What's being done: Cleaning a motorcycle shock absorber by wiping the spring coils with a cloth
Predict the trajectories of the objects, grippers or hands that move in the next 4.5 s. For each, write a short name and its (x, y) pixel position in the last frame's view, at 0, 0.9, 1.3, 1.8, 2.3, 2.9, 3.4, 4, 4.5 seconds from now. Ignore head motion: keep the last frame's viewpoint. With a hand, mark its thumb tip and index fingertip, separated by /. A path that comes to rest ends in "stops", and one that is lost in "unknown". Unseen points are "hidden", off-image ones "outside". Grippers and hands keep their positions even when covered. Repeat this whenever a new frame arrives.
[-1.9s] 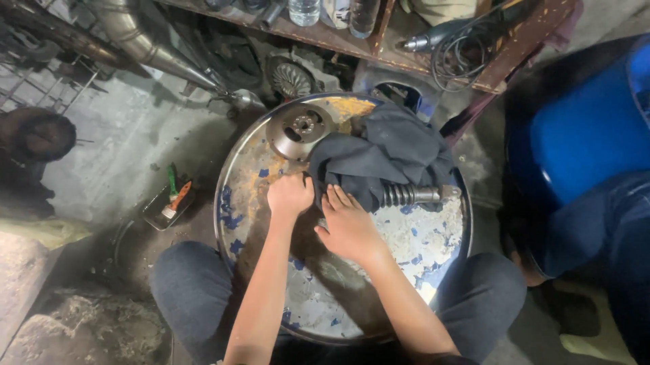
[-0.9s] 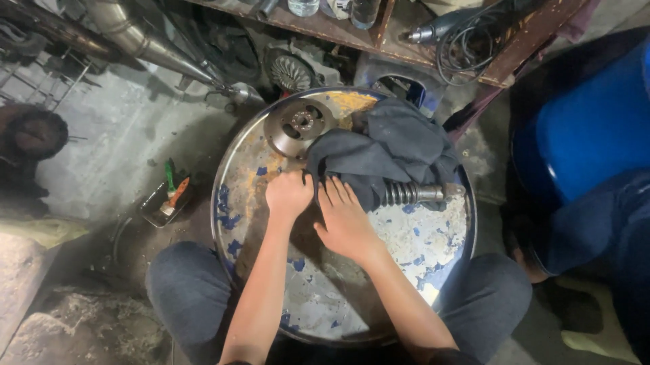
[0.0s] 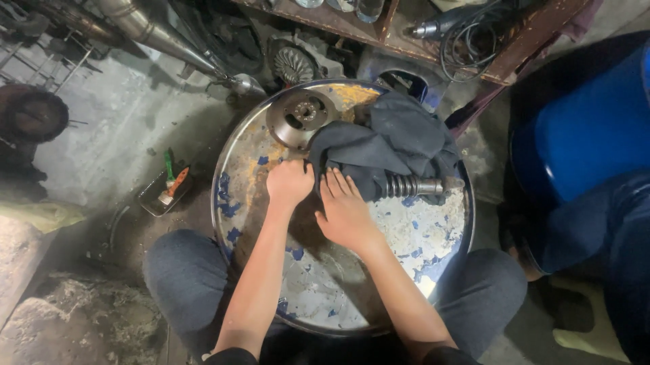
right hand: (316, 214)/(324, 182) (316, 213)/(323, 180) (329, 209)/(326, 176) (328, 221)/(324, 182) (331, 228)/(325, 192) (330, 224)/(326, 186) (327, 228)/(328, 193) (327, 222)/(326, 186) (323, 222)/(325, 187)

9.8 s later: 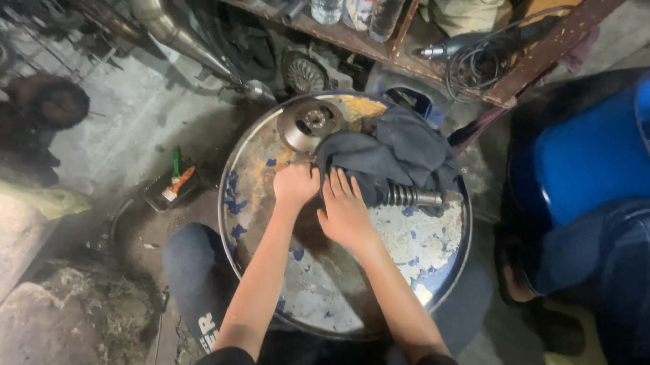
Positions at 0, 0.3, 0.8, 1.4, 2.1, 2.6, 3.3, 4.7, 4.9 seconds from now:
right hand: (318, 212)/(326, 181) (321, 222)/(329, 192) (323, 221)/(327, 190) (322, 220)/(325, 181) (328, 213)/(325, 187) (333, 216)/(331, 189) (331, 217)/(331, 186) (334, 216)/(331, 185) (335, 207)/(331, 176)

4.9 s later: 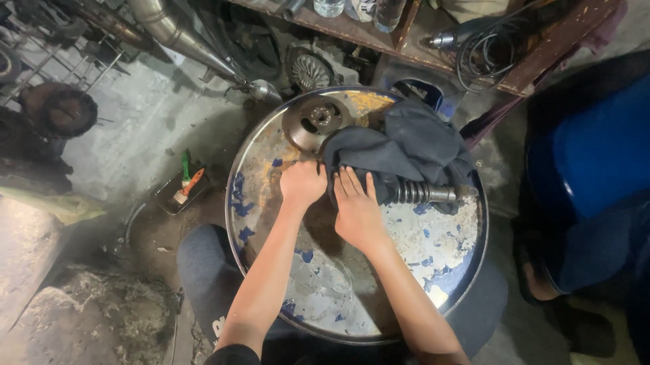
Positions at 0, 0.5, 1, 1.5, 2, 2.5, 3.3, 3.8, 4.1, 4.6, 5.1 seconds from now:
right hand: (341, 209)/(337, 177) (342, 220)/(338, 186) (335, 215)/(336, 182) (335, 217)/(336, 182) (331, 212)/(333, 181) (334, 211)/(332, 180) (336, 202)/(333, 178) (336, 217)/(336, 183) (337, 215)/(331, 184) (336, 215)/(337, 180) (335, 221)/(338, 189)

